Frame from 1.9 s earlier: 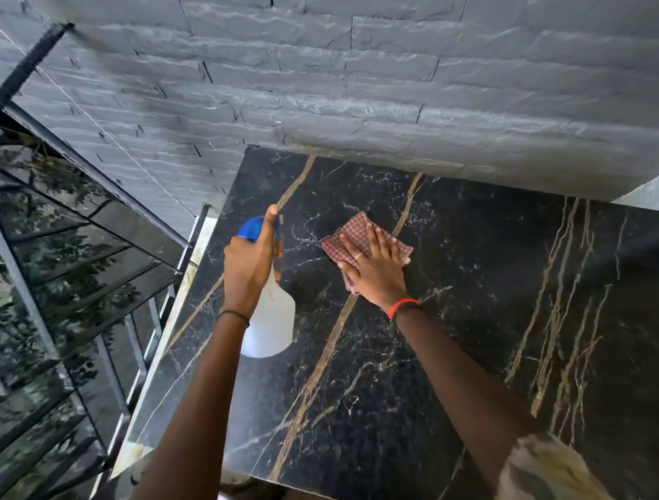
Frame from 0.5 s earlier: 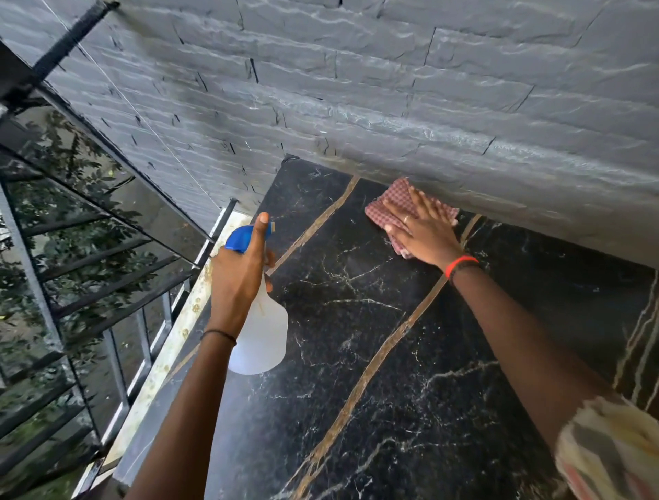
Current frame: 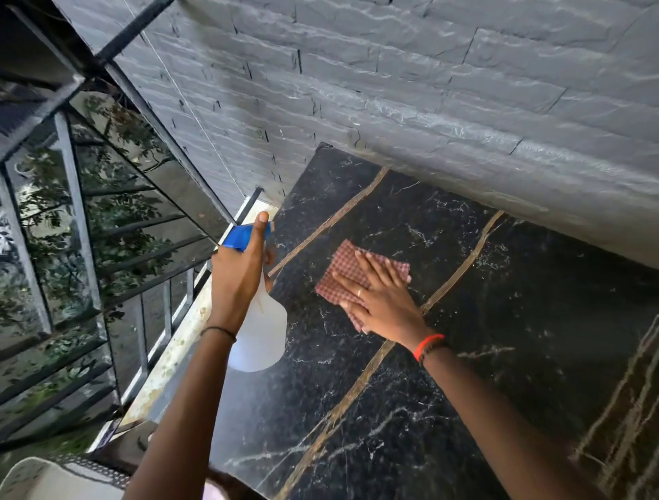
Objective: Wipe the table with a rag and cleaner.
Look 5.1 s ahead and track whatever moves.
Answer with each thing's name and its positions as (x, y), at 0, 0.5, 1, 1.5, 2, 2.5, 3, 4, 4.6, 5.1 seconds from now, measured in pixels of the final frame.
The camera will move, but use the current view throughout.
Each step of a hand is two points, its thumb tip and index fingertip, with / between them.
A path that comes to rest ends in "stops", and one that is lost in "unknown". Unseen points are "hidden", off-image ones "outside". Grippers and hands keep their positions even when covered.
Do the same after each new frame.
white spray bottle with blue trigger: (257, 314) (220, 366) (177, 415) outside outside (109, 443) (164, 321) (200, 271) (182, 295) (162, 348)
red checkered rag: (357, 278) (342, 268) (345, 419) (253, 427) (213, 384) (269, 363) (254, 317) (345, 171) (286, 262) (297, 317)
left hand: (258, 212)/(268, 245) (210, 262)/(231, 290) (156, 307)/(186, 348) (75, 411)/(117, 445) (5, 438)/(46, 478) (71, 332)/(106, 371) (139, 218)/(163, 259) (184, 169)/(202, 202) (158, 193)/(176, 231) (120, 247)/(153, 286)
right hand: (346, 302)/(339, 271) (321, 289)/(318, 260) (330, 448)/(322, 406) (235, 464)/(227, 426) (193, 406)/(188, 372) (258, 375)/(248, 344) (239, 339)/(228, 312) (330, 182)/(329, 162) (275, 281)/(264, 262) (289, 324)/(307, 271)

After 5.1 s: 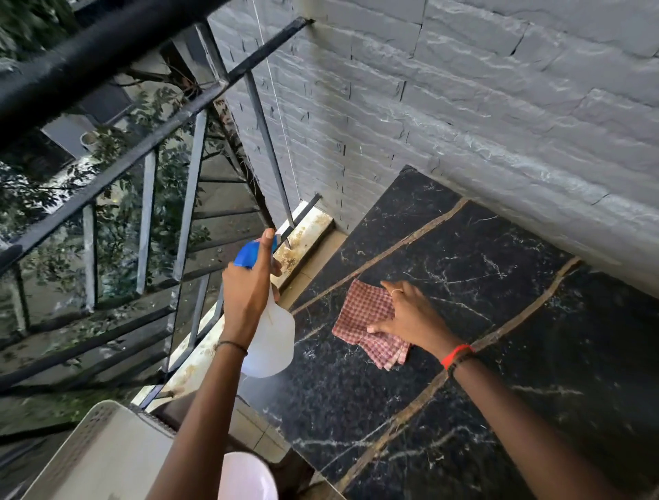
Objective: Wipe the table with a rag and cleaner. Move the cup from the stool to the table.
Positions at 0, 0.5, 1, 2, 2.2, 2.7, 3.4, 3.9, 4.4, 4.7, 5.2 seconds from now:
white spray bottle with blue trigger: (270, 325) (221, 374) (84, 499) outside outside outside outside stops
red checkered rag: (371, 322) (380, 336) (309, 389) outside outside (127, 491) outside stops
left hand: (264, 232)/(276, 269) (200, 279)/(222, 305) (18, 438)/(45, 463) outside outside outside outside outside outside outside outside
right hand: (367, 326)/(385, 281) (372, 340)/(390, 336) (285, 408)/(296, 379) outside/(104, 496) outside/(113, 489) (133, 483)/(130, 455) outside outside outside outside outside

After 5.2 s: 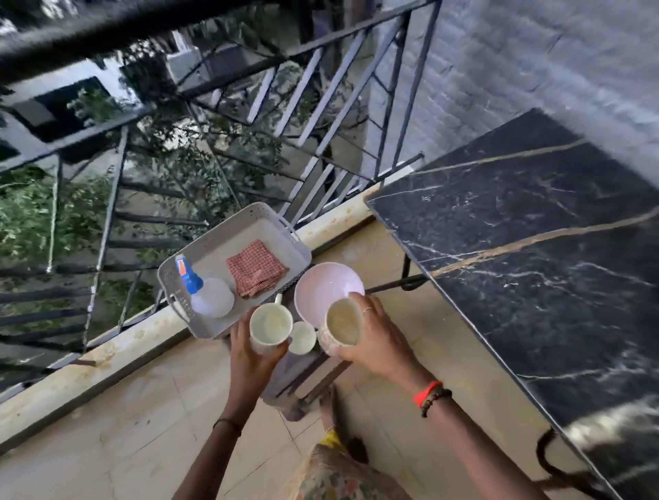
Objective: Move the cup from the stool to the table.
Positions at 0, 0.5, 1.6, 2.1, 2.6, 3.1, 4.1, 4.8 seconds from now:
small white cup: (271, 326) (438, 243) (640, 241) outside (653, 222) (636, 216) stops
large mug with red pattern: (341, 325) (514, 291) outside outside outside outside outside outside
left hand: (295, 340)/(268, 308) (446, 270)/(432, 229) (636, 265)/(627, 228) outside/(658, 223) (647, 245)/(640, 211) (634, 241)/(627, 203) (461, 229)/(452, 217) (278, 319)/(255, 308)
right hand: (333, 347)/(354, 290) (501, 301)/(554, 266) outside outside outside outside (543, 244)/(575, 235) (316, 343)/(325, 302)

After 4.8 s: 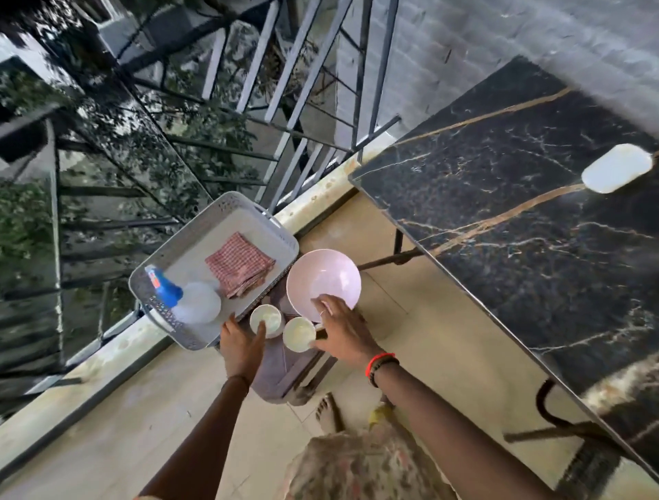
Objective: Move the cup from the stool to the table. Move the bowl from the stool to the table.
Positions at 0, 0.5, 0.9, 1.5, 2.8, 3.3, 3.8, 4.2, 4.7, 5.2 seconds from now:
small white cup: (267, 321) (267, 320) (269, 321) (267, 320) (551, 230) (578, 217) (577, 214) (588, 213) (576, 215) (576, 215)
small white cup: (300, 334) (292, 344) (289, 341) (310, 334) (645, 304) outside outside outside outside outside
left hand: (265, 326)/(237, 318) (283, 333)/(265, 306) (271, 333)/(262, 302) (271, 339)/(258, 307) (568, 249)/(556, 204) (595, 235)/(579, 197) (593, 231)/(578, 191) (616, 220)/(577, 183) (438, 207)/(424, 202) (290, 294)/(282, 299)
right hand: (309, 346)/(311, 300) (302, 342)/(283, 318) (301, 335)/(280, 315) (311, 350)/(314, 307) (619, 298)/outside (634, 283)/outside (634, 274)/outside outside (617, 235)/(652, 244) (368, 271)/(377, 257)

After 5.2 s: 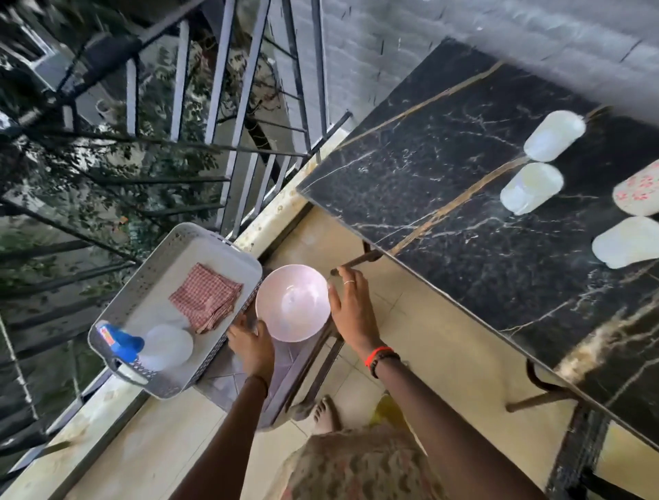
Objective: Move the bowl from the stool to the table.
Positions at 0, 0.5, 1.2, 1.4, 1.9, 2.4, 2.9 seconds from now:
pink bowl: (293, 302) (291, 305) (290, 294) (314, 288) (470, 275) outside outside
left hand: (258, 322)/(251, 329) (259, 315)/(269, 319) (248, 297)/(260, 296) (270, 281)/(281, 283) (424, 248)/(428, 255) (608, 291)/(618, 301) outside
right hand: (329, 287)/(337, 269) (322, 290)/(323, 283) (339, 288)/(334, 284) (370, 289)/(359, 288) (529, 306)/(522, 296) outside outside

